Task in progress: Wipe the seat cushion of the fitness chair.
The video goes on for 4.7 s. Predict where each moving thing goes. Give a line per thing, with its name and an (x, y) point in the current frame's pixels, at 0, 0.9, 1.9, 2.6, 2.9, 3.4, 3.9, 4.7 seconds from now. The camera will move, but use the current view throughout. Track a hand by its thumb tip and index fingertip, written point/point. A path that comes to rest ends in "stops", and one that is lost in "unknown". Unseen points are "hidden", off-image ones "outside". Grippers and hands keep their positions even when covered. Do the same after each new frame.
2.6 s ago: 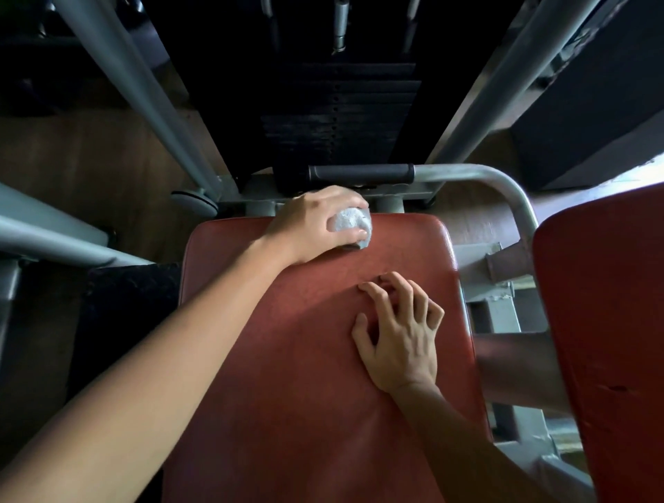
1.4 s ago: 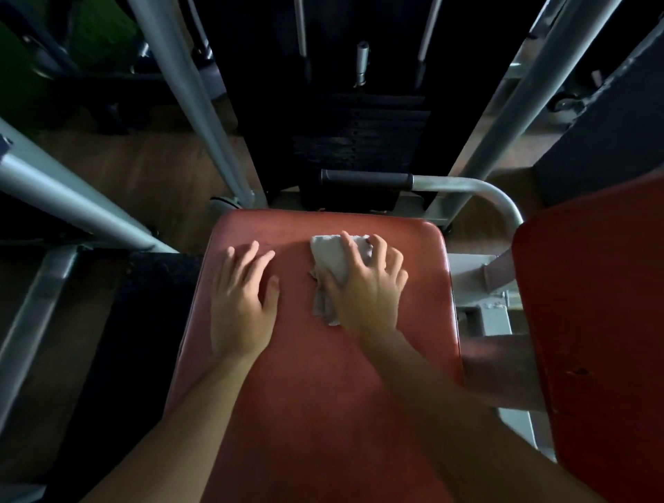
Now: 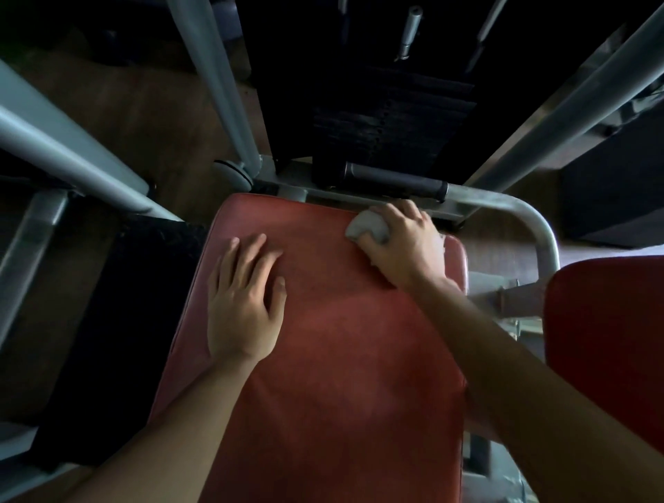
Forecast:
gray cleaning cloth: (376, 230) (348, 281) (236, 305) (187, 263) (142, 228) (180, 229) (183, 246) (184, 251)
left hand: (276, 277)/(272, 250) (276, 281)/(278, 252) (237, 321)/(237, 269) (185, 275)/(184, 246) (146, 235)/(146, 211) (178, 222)/(187, 211) (194, 244)/(200, 240) (194, 247)/(200, 242)
right hand: (360, 232)/(371, 207) (346, 294)/(359, 259) (310, 336)/(315, 315) (256, 265)/(259, 240) (235, 242)/(244, 222) (234, 243)/(243, 222) (236, 244)/(245, 222) (232, 246)/(237, 227)

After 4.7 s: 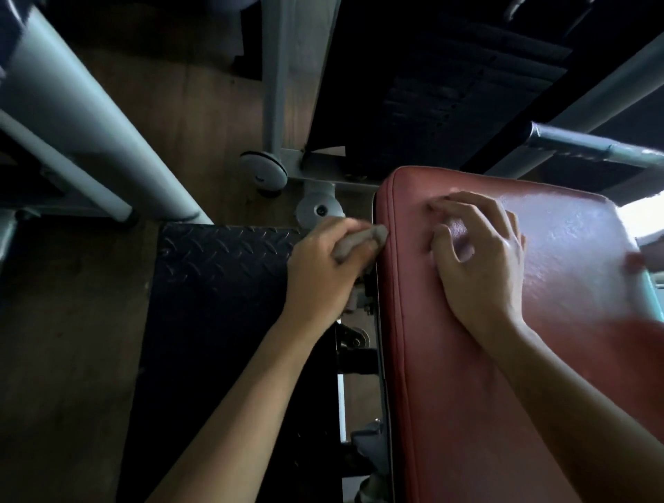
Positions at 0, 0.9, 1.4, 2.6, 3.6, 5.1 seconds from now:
gray cleaning cloth: (356, 246) (351, 342) (359, 357) (357, 380) (365, 485) outside
left hand: (380, 238)/(375, 232) (379, 339)/(376, 329) (385, 361)/(386, 349) (389, 381)/(381, 369) (393, 488)/(395, 472) outside
right hand: (444, 227)/(431, 204) (440, 320)/(424, 281) (441, 322)/(425, 283) (463, 421)/(446, 372) (465, 417)/(451, 373) outside/(473, 489)

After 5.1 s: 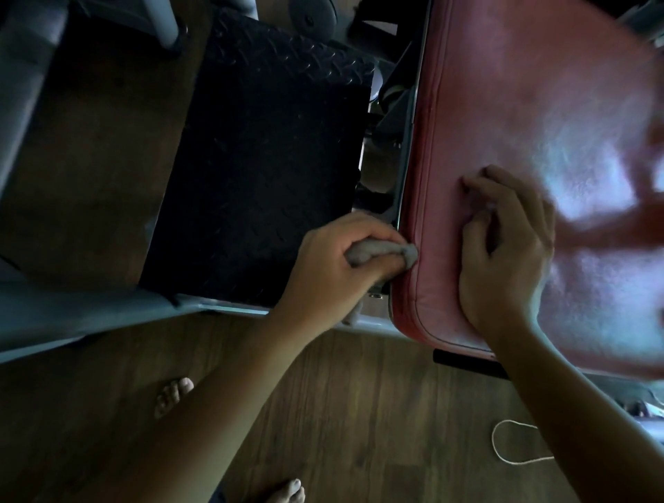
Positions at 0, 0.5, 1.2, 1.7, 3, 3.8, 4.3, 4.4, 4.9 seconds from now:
gray cleaning cloth: (376, 253) (385, 190) (383, 203) (368, 268) (524, 287) (512, 414) (501, 398) (477, 388) (472, 378)
left hand: (397, 259)/(397, 246) (411, 195)/(408, 185) (413, 204)/(409, 200) (394, 271)/(399, 257) (459, 225)/(474, 221) (495, 253)/(488, 253) (519, 269)/(519, 261) (520, 268)/(519, 262) (522, 262)/(520, 267)
right hand: (484, 216)/(472, 182) (483, 216)/(474, 179) (481, 217)/(472, 179) (485, 216)/(475, 183) (545, 257)/(554, 244) (506, 401)/(528, 391) (508, 381)/(527, 381) (484, 370)/(499, 369) (483, 360)/(491, 362)

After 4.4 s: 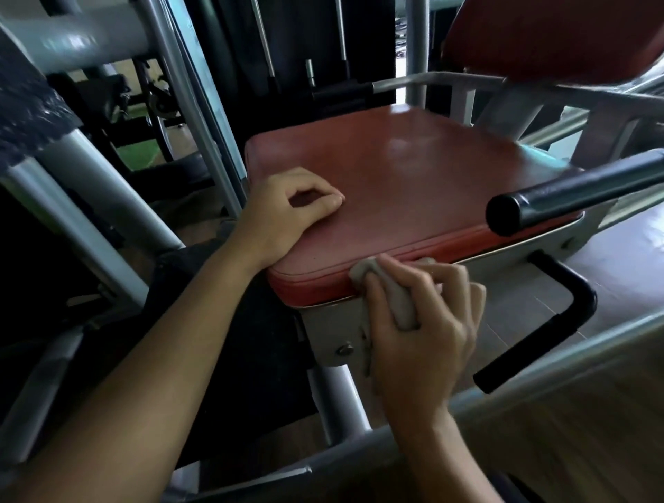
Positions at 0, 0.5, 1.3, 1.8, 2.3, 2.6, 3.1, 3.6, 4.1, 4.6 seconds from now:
gray cleaning cloth: (389, 299) (385, 298) (432, 285) (399, 303) (436, 279) (452, 268) (399, 304) (366, 204) (359, 186) (361, 189)
left hand: (338, 197)/(341, 198) (333, 193)/(341, 198) (330, 187)/(342, 200) (327, 187)/(340, 199) (328, 188)/(341, 200) (329, 188)/(339, 199) (323, 187)/(332, 186) (308, 179)/(321, 185) (310, 190)/(317, 192) (307, 208)/(307, 202)
right hand: (372, 275)/(379, 263) (374, 273)/(376, 266) (420, 261)/(422, 252) (387, 277)/(385, 271) (423, 250)/(425, 242) (441, 239)/(441, 228) (380, 282)/(381, 273) (336, 186)/(338, 171) (342, 172)/(342, 158) (349, 174)/(355, 166)

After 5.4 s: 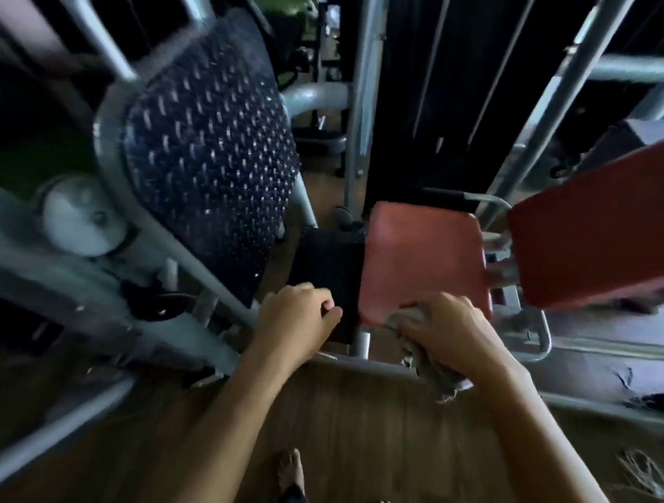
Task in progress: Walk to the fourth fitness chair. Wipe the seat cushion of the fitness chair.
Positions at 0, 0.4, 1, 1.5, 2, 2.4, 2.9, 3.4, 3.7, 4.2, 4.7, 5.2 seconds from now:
gray cleaning cloth: (427, 353) (368, 419) outside hidden hidden hidden outside outside outside outside outside outside
left hand: (339, 300)/(334, 301) (233, 438)/(225, 440) unknown
right hand: (392, 318)/(401, 313) (310, 407)/(305, 388) unknown

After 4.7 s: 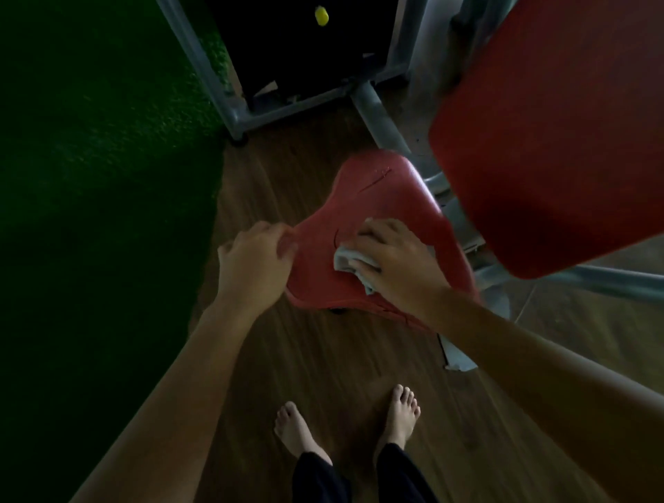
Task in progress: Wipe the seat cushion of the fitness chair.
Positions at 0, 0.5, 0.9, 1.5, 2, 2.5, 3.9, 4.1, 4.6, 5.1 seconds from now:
gray cleaning cloth: (361, 263) (329, 252) (327, 248) (346, 280) (405, 276) (445, 256) (391, 171) (386, 197) (391, 191) (354, 182)
left hand: (295, 238)/(297, 232) (280, 234)/(290, 226) (266, 233)/(275, 216) (292, 249)/(300, 242) (327, 228)/(332, 222) (330, 228)/(329, 222) (323, 218)/(324, 221) stops
right hand: (357, 262)/(349, 251) (318, 255)/(322, 248) (312, 240)/(315, 235) (336, 281)/(331, 271) (398, 269)/(392, 264) (437, 249)/(435, 242) (382, 162)/(388, 162) (377, 188)/(385, 188) (378, 185)/(384, 181) (343, 183)/(341, 177)

